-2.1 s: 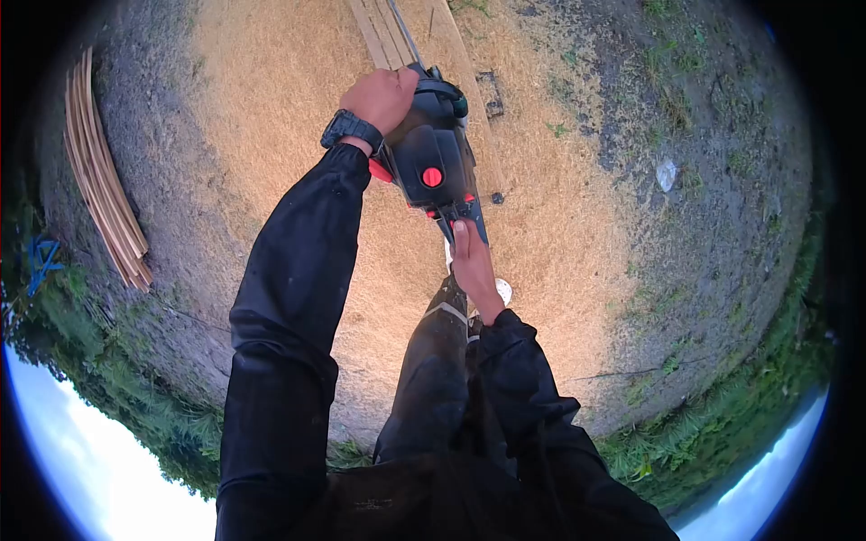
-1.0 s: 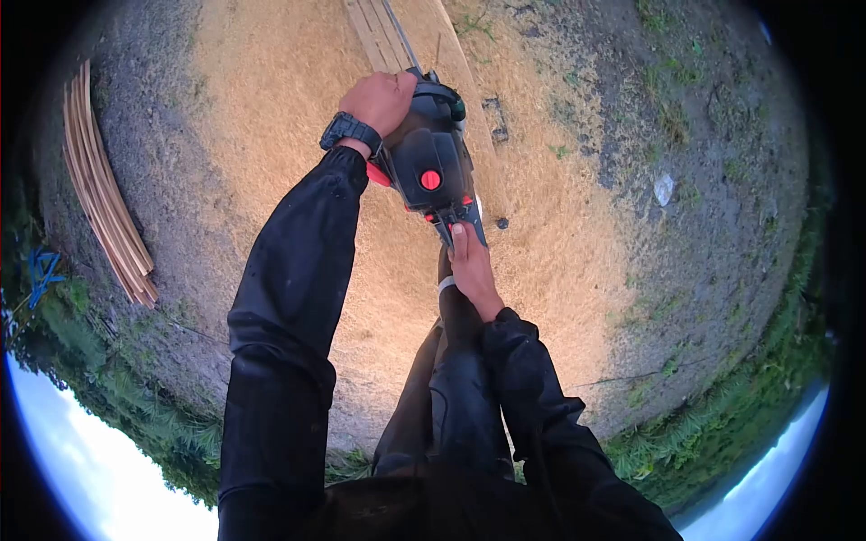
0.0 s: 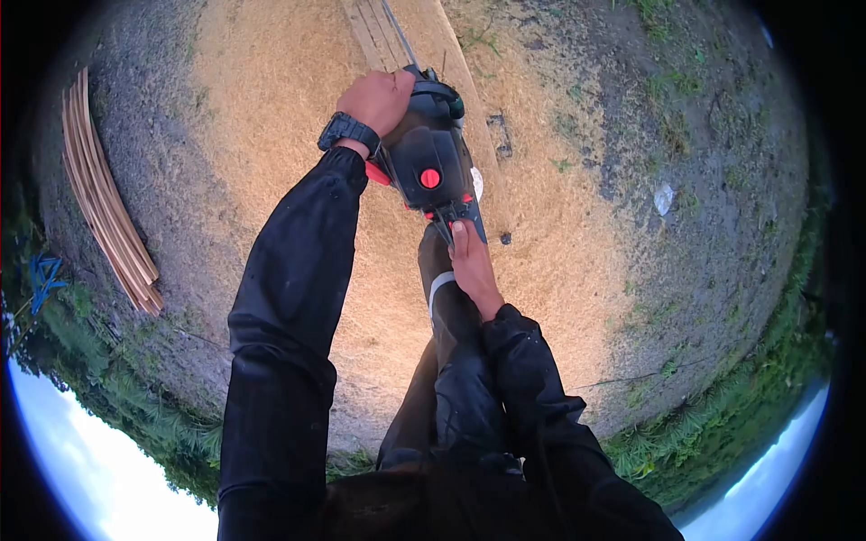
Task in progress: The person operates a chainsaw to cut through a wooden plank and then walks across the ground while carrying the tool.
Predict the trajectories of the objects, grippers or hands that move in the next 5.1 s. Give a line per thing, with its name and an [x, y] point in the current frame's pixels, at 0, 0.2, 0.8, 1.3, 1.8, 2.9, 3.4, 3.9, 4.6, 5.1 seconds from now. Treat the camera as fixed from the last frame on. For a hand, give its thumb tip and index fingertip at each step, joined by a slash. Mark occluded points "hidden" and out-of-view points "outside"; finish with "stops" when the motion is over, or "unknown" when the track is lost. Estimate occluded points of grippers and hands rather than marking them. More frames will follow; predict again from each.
black and red chainsaw: [429, 153] [425, 145] [415, 115] [410, 98] [404, 84] [385, 38] [377, 18] outside outside outside
left hand: [404, 70]/[391, 89] [405, 63]/[389, 83] [396, 33]/[381, 53] [387, 14]/[373, 40] [384, 1]/[369, 27] outside outside outside outside outside
right hand: [460, 220]/[454, 220] [459, 213]/[452, 215] [450, 188]/[444, 192] [446, 172]/[440, 178] [441, 158]/[435, 165] [421, 106]/[419, 119] [414, 80]/[413, 98] [404, 58]/[405, 76] [395, 37]/[393, 60] [383, 14]/[384, 37]

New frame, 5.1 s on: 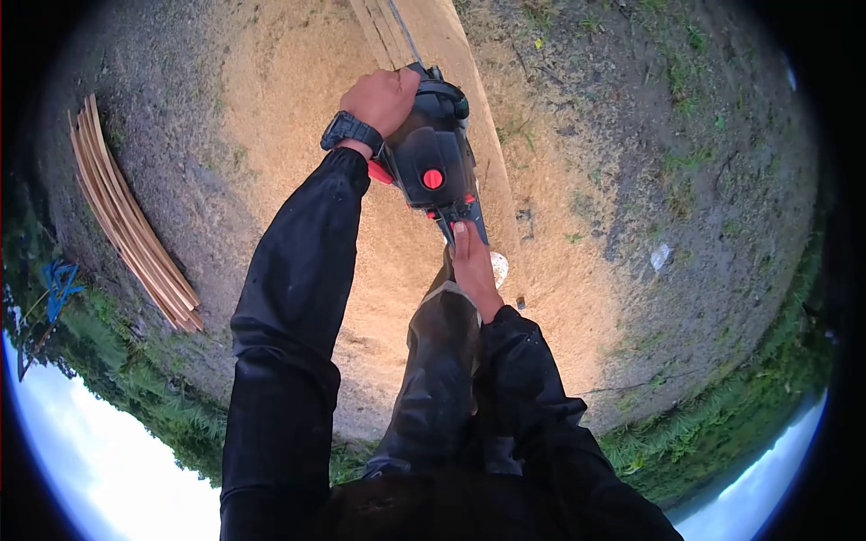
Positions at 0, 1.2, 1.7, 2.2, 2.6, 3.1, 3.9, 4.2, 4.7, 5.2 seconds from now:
black and red chainsaw: [430, 151] [404, 95] [394, 71] [381, 45] [372, 19] [364, 1] outside outside outside outside
left hand: [406, 70]/[398, 89] [379, 10]/[368, 36] outside/[359, 16] outside outside outside outside outside outside outside
right hand: [461, 221]/[456, 222] [440, 169]/[435, 176] [431, 145]/[427, 156] [418, 117]/[417, 130] [411, 88]/[413, 106] [400, 63]/[401, 81] [388, 30]/[389, 51] [382, 9]/[385, 29] outside/[376, 19] outside

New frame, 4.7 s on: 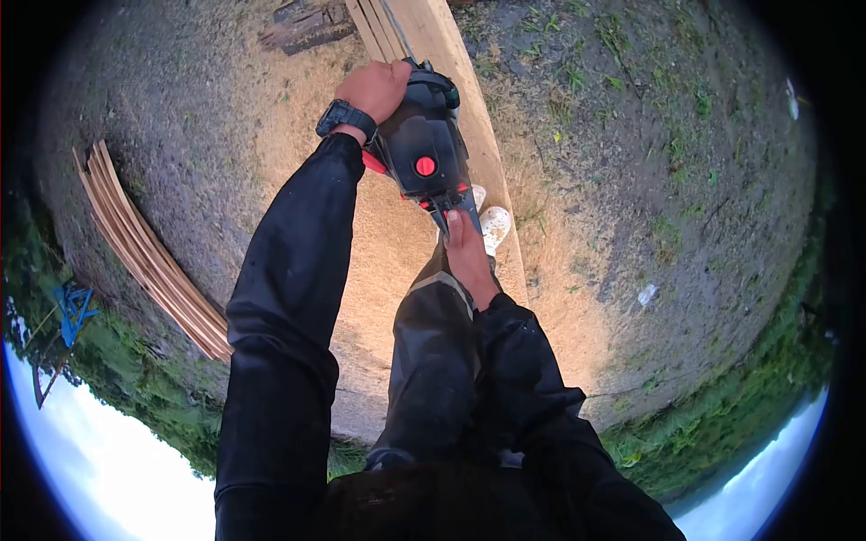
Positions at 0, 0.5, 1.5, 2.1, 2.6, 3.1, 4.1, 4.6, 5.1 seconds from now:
black and red chainsaw: [422, 141] [407, 110] [445, 210] [424, 153] [445, 208] [468, 284] [491, 335] [494, 352] [483, 320]
left hand: [403, 61]/[391, 79] [378, 39]/[373, 41] [427, 138]/[416, 147] [391, 78]/[386, 77] [425, 137]/[415, 142] [456, 238]/[441, 237] [489, 317]/[478, 307] [495, 339]/[484, 330] [480, 293]/[466, 282]
right hand: [455, 210]/[449, 212] [442, 179]/[437, 185] [474, 275]/[468, 273] [457, 219]/[452, 223] [473, 267]/[468, 265] [489, 326]/[483, 320] [503, 359]/[499, 353] [503, 373]/[500, 366] [496, 349]/[492, 341]

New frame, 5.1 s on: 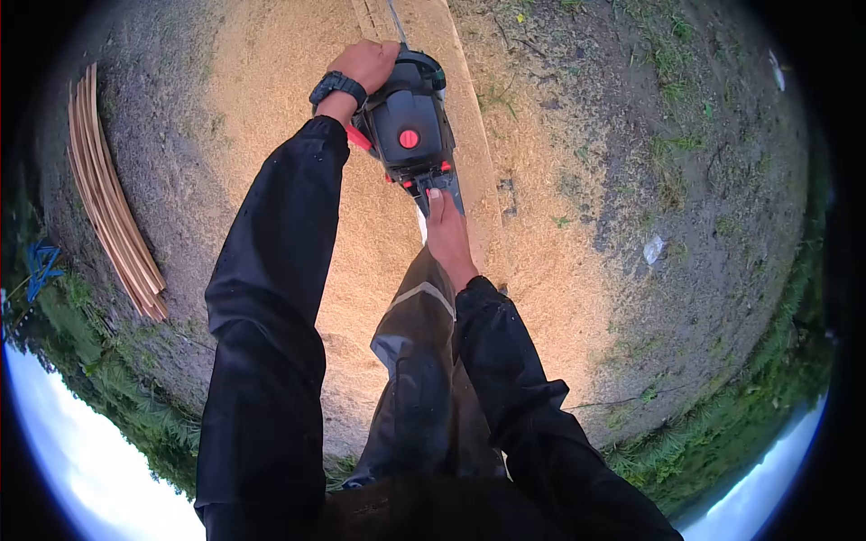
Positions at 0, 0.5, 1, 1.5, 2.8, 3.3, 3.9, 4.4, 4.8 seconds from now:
black and red chainsaw: [407, 119] [443, 238] [463, 313] [473, 355] [491, 405] [498, 428] [500, 439] [508, 462] [510, 464]
left hand: [392, 43]/[380, 56] [433, 174]/[422, 173] [457, 272]/[447, 268] [474, 328]/[462, 322] [491, 384]/[478, 373] [499, 416]/[490, 408] [501, 426]/[493, 419] [509, 448]/[502, 439] [512, 444]/[503, 433]
right hand: [436, 187]/[432, 192] [465, 294]/[460, 291] [479, 358]/[473, 350] [486, 385]/[481, 377] [501, 429]/[498, 421] [506, 447]/[503, 439] [509, 457]/[505, 451] [516, 479]/[512, 473] [519, 488]/[516, 478]

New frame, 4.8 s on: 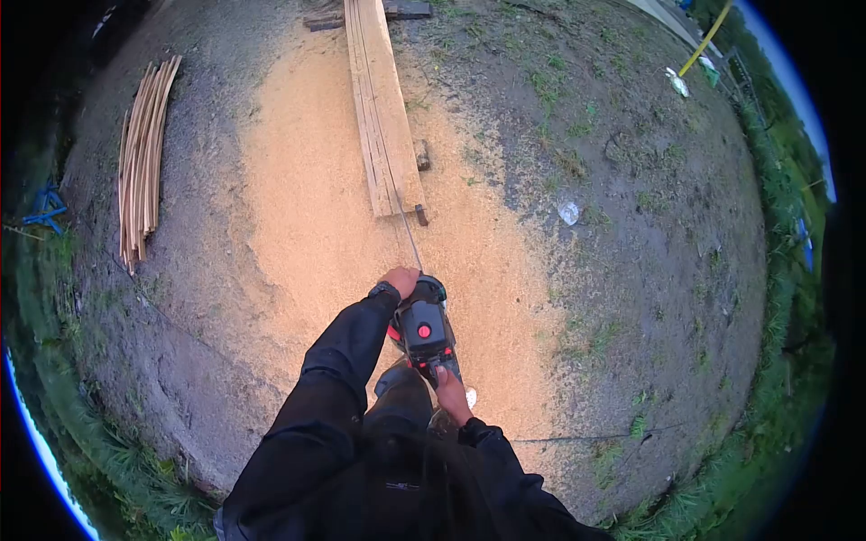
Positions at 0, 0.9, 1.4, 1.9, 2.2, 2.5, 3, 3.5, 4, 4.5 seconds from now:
black and red chainsaw: [422, 319] [474, 426] [453, 399] [464, 411] [471, 420] [476, 422] [477, 420] [478, 422] [461, 410] [368, 355]
left hand: [416, 269]/[410, 274] [462, 392]/[454, 387] [436, 363]/[428, 354] [444, 377]/[436, 366] [453, 385]/[445, 376] [462, 384]/[452, 381] [459, 383]/[454, 375] [461, 389]/[455, 377] [436, 376]/[429, 368] [326, 330]/[333, 341]
right hand: [441, 363]/[439, 368] [494, 473]/[490, 467] [481, 444]/[482, 443] [497, 453]/[496, 450] [500, 458]/[499, 454] [501, 460]/[499, 456] [503, 460]/[499, 456] [504, 460]/[499, 458] [493, 449]/[493, 444] [418, 375]/[436, 374]

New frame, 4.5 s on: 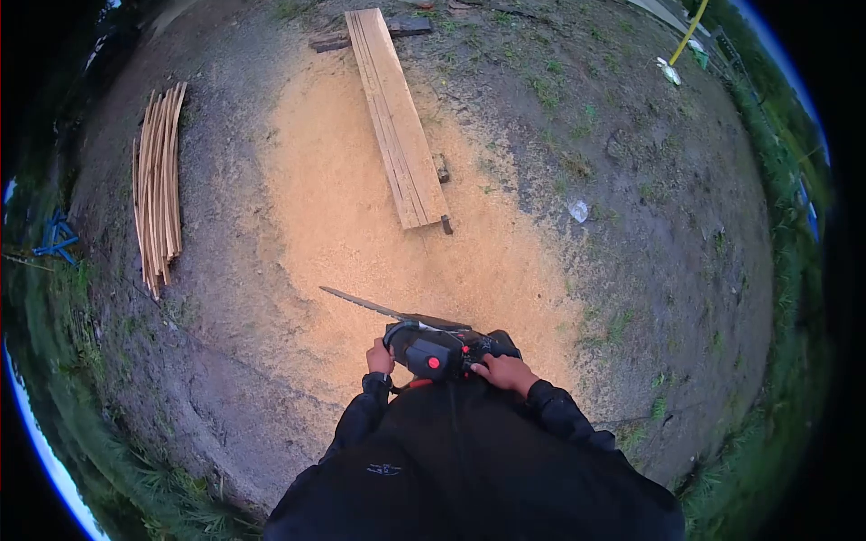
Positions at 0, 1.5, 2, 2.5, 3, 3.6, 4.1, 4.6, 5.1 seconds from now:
black and red chainsaw: [426, 352] [424, 270] [438, 372] [503, 418] [534, 445] [540, 446] [528, 393] [510, 358] [509, 355]
left hand: [383, 335]/[390, 344] [372, 251]/[382, 264] [385, 358]/[399, 371] [465, 397]/[466, 407] [518, 419]/[511, 416] [525, 424]/[521, 421] [521, 358]/[512, 368] [506, 326]/[498, 335] [505, 323]/[499, 332]
right hand: [475, 363]/[487, 361] [476, 280]/[489, 288] [485, 381]/[498, 380] [542, 438]/[544, 431] [558, 473]/[555, 467] [562, 475]/[560, 470] [539, 424]/[536, 421] [518, 389]/[517, 388] [518, 386]/[516, 386]

